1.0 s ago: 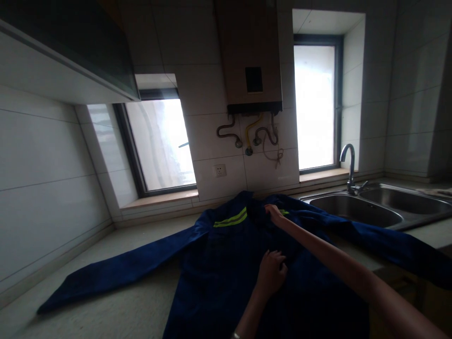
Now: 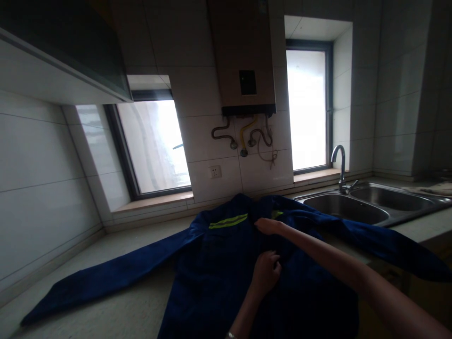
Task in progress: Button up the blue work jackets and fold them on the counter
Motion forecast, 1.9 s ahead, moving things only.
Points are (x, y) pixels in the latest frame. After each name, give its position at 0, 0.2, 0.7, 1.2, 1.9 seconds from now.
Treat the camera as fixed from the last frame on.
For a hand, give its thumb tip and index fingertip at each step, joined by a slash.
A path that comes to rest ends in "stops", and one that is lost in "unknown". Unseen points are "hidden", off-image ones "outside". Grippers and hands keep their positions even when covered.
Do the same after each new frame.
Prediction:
blue work jacket with yellow reflective stripes: (253, 262) (253, 263) (254, 263) (257, 256) (254, 250)
left hand: (278, 265)/(281, 257) (277, 265)/(281, 257) (278, 265)/(282, 258) (247, 198)/(253, 185) (230, 177)/(226, 183)
right hand: (259, 228)/(257, 228) (255, 230)/(259, 229) (264, 193)/(263, 195) (267, 160)/(268, 165) (276, 151)/(276, 154)

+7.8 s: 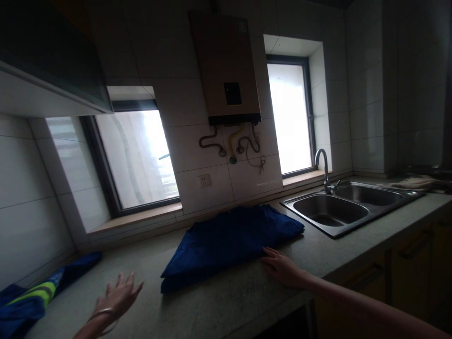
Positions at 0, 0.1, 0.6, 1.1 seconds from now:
left hand: (148, 274)/(139, 267) (159, 264)/(151, 258) (182, 246)/(180, 247) (201, 244)/(202, 245)

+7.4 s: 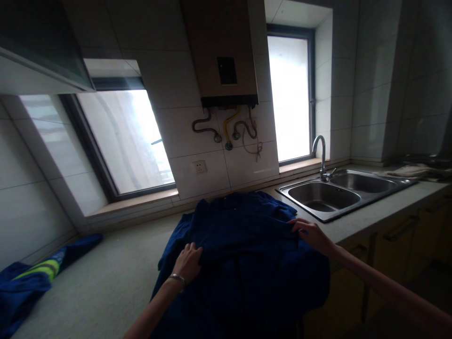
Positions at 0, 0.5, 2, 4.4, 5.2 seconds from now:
left hand: (195, 265)/(201, 254) (235, 269)/(232, 278) (271, 252)/(267, 250) unknown
right hand: (300, 233)/(293, 234) (286, 231)/(284, 235) (270, 268)/(271, 274) (322, 278)/(325, 290) (283, 294)/(271, 289)

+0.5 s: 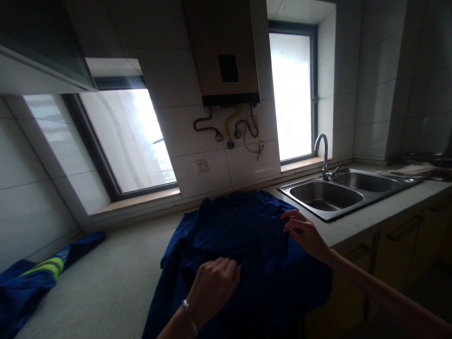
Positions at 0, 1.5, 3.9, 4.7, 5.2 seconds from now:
left hand: (237, 269)/(234, 277) (274, 251)/(270, 250) unknown
right hand: (289, 230)/(287, 234) (273, 267)/(274, 273) (326, 277)/(329, 289) (287, 294)/(274, 288) (268, 258)/(264, 250)

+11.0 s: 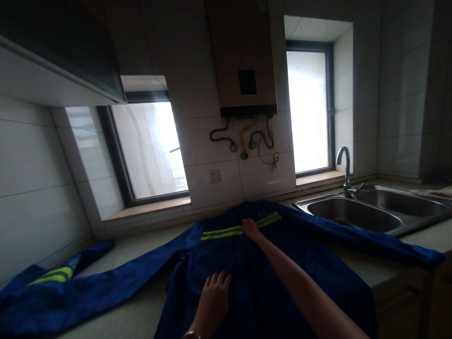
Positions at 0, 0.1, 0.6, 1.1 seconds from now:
left hand: (219, 293)/(232, 277) (223, 283)/(231, 278) (243, 235)/(241, 235) (241, 235)/(242, 236)

